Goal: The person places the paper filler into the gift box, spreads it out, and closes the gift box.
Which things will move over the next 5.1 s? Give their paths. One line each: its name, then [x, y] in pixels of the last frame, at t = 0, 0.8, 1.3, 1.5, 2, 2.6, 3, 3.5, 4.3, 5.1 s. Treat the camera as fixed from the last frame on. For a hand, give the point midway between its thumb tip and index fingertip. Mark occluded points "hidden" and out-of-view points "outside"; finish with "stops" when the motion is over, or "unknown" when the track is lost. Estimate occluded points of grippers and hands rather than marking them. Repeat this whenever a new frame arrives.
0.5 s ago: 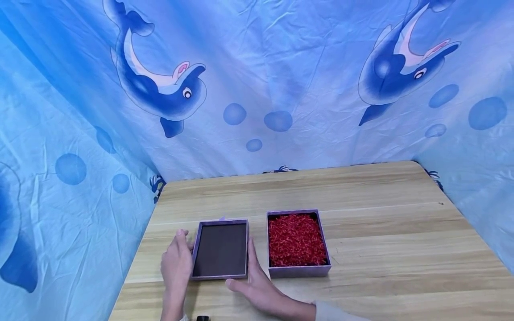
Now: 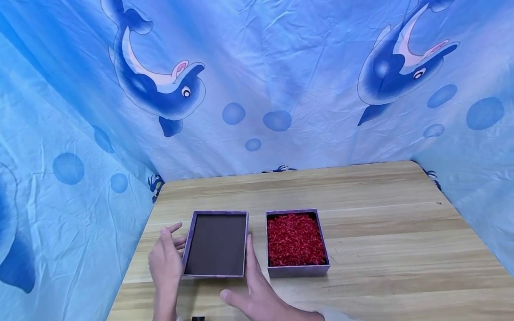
purple gift box lid with ribbon bow: [217, 244] [252, 228] [282, 225] [287, 226] [292, 222] [289, 214] [296, 212] [295, 222] [298, 225] [299, 235]
left hand: [165, 227] [193, 218] [223, 217] [231, 219] [236, 220] [233, 223] [233, 225] [244, 229] [256, 254] [261, 273]
right hand: [233, 260] [277, 240] [308, 235] [316, 234] [328, 225] [337, 219] [346, 214] [343, 215] [340, 232] [337, 249]

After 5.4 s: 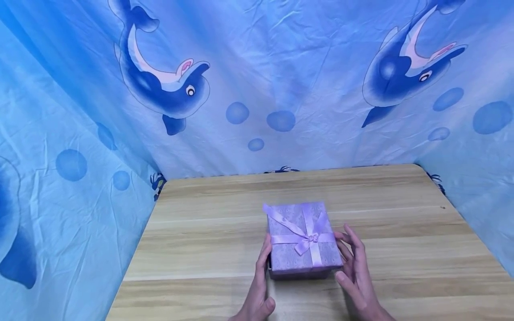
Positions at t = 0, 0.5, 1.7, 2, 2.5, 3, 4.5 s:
left hand: [265, 273] [264, 274] [259, 245] [259, 245] [259, 238] [260, 233] [263, 238]
right hand: [339, 253] [336, 256] [328, 239] [326, 239] [327, 235] [328, 233] [323, 237]

